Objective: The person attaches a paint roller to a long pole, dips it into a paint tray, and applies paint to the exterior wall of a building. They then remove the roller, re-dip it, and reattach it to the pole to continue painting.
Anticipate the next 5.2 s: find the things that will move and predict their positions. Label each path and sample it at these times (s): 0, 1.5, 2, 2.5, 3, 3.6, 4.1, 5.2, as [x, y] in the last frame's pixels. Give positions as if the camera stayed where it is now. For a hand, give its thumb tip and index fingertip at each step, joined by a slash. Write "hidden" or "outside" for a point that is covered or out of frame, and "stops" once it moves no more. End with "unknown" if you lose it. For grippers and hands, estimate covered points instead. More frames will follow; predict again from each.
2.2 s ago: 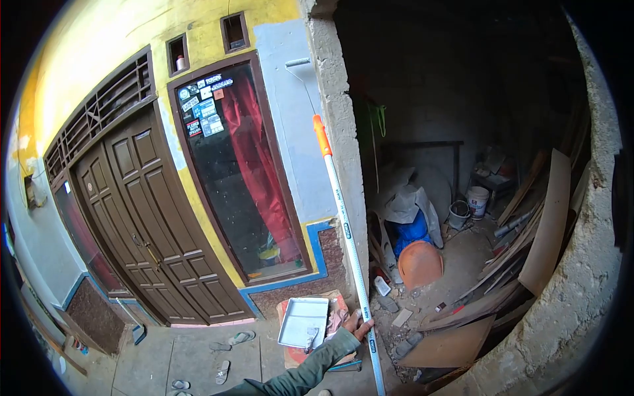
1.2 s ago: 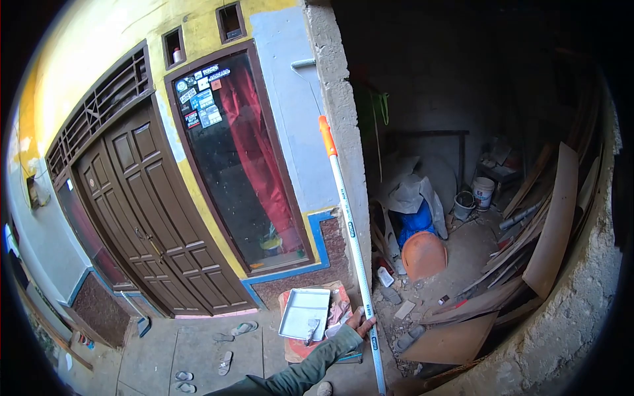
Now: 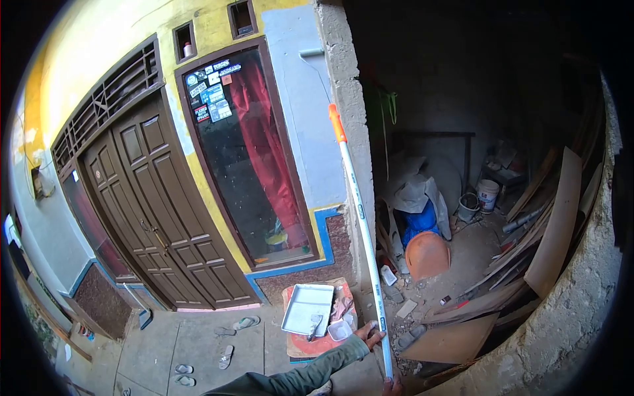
paint roller on a long white pole with orange handle: [363, 220] [370, 192] [369, 176] [368, 163] [366, 146] [369, 168] [363, 145] [364, 157]
left hand: [383, 332]/[380, 326] [367, 357]/[367, 354] [355, 367]/[352, 368] [347, 371]/[347, 373] stops
right hand: [384, 386]/[391, 378] [397, 351]/[402, 350] [400, 337]/[404, 336] [401, 323]/[403, 324] [402, 304]/[406, 304] [400, 328]/[402, 330] [397, 303]/[399, 305] [394, 317]/[396, 320]

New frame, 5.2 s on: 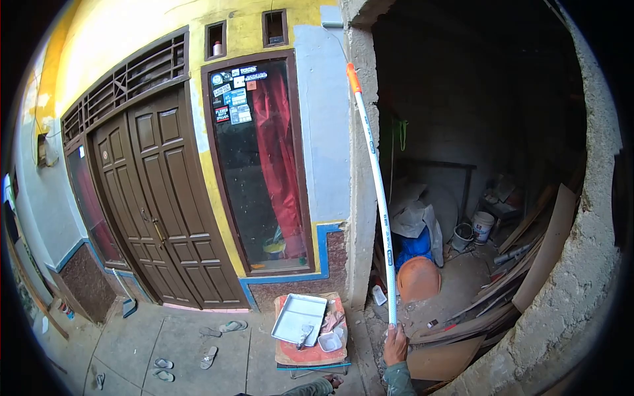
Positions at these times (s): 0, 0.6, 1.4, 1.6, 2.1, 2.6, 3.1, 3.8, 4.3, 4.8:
paint roller on a long white pole with orange handle: [378, 178] [378, 204] [375, 232] [375, 236] [375, 253] [375, 264] [375, 276] [375, 278] [374, 262] [373, 276]
left hand: [340, 380]/[340, 381] [368, 341]/[368, 340] [389, 335]/[387, 333] [391, 341]/[389, 339] [391, 352]/[387, 352] [391, 360]/[388, 358] [392, 368]/[388, 366] [390, 372]/[385, 370] [388, 339]/[384, 341] [387, 351]/[382, 352]
right hand: [393, 326]/[393, 330] [391, 353]/[394, 350] [399, 385]/[392, 375] [397, 390]/[391, 381] outside/[389, 393] outside outside outside [386, 356]/[392, 351] [383, 367]/[390, 361]

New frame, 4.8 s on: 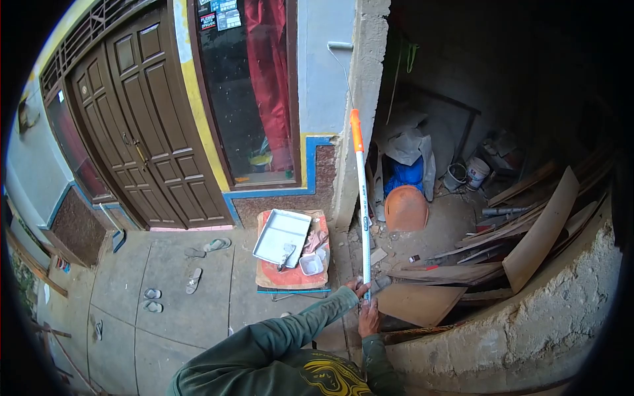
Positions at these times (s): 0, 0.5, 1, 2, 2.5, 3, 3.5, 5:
paint roller on a long white pole with orange handle: [364, 198] [363, 203] [368, 187] [363, 223] [366, 210] [369, 187] [369, 167] [120, 132]
left hand: [370, 286]/[365, 286] [369, 289]/[364, 289] [374, 276]/[369, 275] [372, 304]/[365, 298] [374, 295]/[368, 290] [378, 277]/[370, 271] [379, 261]/[375, 254] [146, 194]/[150, 199]
right hand: [364, 304]/[372, 298] [366, 306]/[369, 305] [370, 294]/[376, 291] [366, 320]/[375, 314] [374, 310]/[378, 307] [377, 292]/[379, 292] [376, 284]/[380, 283] [240, 295]/[252, 281]

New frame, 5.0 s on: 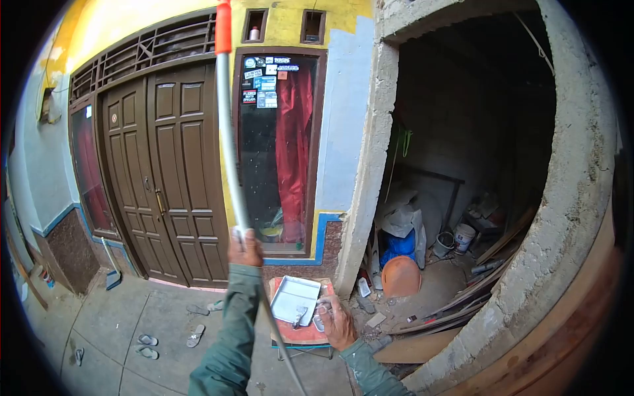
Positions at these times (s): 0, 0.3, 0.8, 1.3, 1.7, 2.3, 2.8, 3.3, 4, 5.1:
paint roller on a long white pole with orange handle: [232, 178] [170, 184] [224, 285] [251, 357] [261, 395] outside outside outside outside outside
left hand: [249, 231]/[249, 236] [183, 263]/[184, 264] [212, 387]/[200, 378] outside outside outside outside outside outside outside
right hand: [321, 309]/[325, 302] [272, 321]/[274, 316] [202, 349]/[197, 337] [234, 388]/[233, 393] outside outside [270, 382]/[268, 387] [266, 378]/[264, 384] [265, 377]/[263, 383] outside

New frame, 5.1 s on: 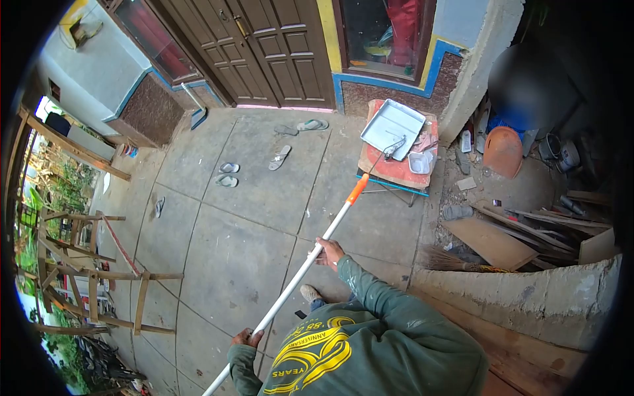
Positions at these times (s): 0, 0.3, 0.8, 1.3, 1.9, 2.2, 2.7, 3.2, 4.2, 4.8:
paint roller on a long white pole with orange handle: [310, 259] [314, 252] [305, 257] [305, 246] [303, 244] [303, 247] [302, 250] [295, 251] [300, 261] [307, 259]
left hand: [263, 332]/[254, 336] [275, 316]/[264, 321] [252, 338]/[246, 342] [261, 314]/[252, 317] [263, 308]/[255, 311] [267, 304]/[259, 305] [262, 312]/[254, 312] [254, 309]/[247, 310] [253, 335]/[249, 338] [264, 333]/[260, 336]
right hand: [319, 238]/[317, 243] [331, 217]/[328, 223] [311, 238]/[309, 244] [321, 216]/[318, 222] [324, 209]/[319, 216] [327, 206]/[322, 214] [323, 216]/[319, 223] [318, 213]/[316, 220] [307, 242]/[305, 248] [315, 237]/[314, 244]

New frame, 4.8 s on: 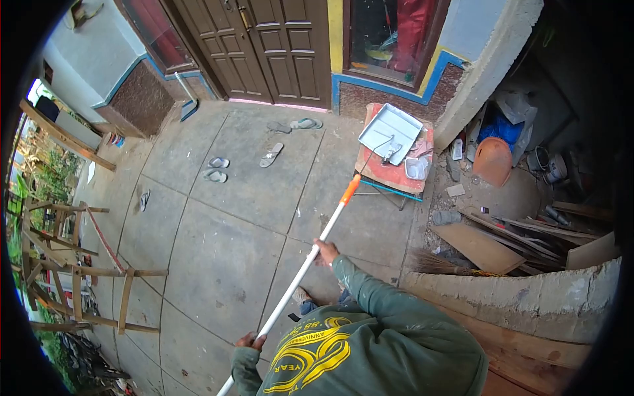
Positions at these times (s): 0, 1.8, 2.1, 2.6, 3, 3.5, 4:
paint roller on a long white pole with orange handle: [308, 261] [439, 161] [462, 102] [496, 70] [509, 76] [513, 72] [504, 68]
left hand: [265, 337]/[259, 340] [322, 325]/[324, 327] [354, 285]/[352, 286] [393, 252]/[392, 256] [399, 274]/[399, 277] [401, 282]/[402, 284] [397, 276]/[397, 278]
right hand: [315, 239]/[313, 246] [451, 170]/[435, 171] [472, 134]/[458, 116] [509, 80]/[498, 71] [522, 60]/[512, 63] [520, 54]/[512, 55] [515, 49]/[507, 49]

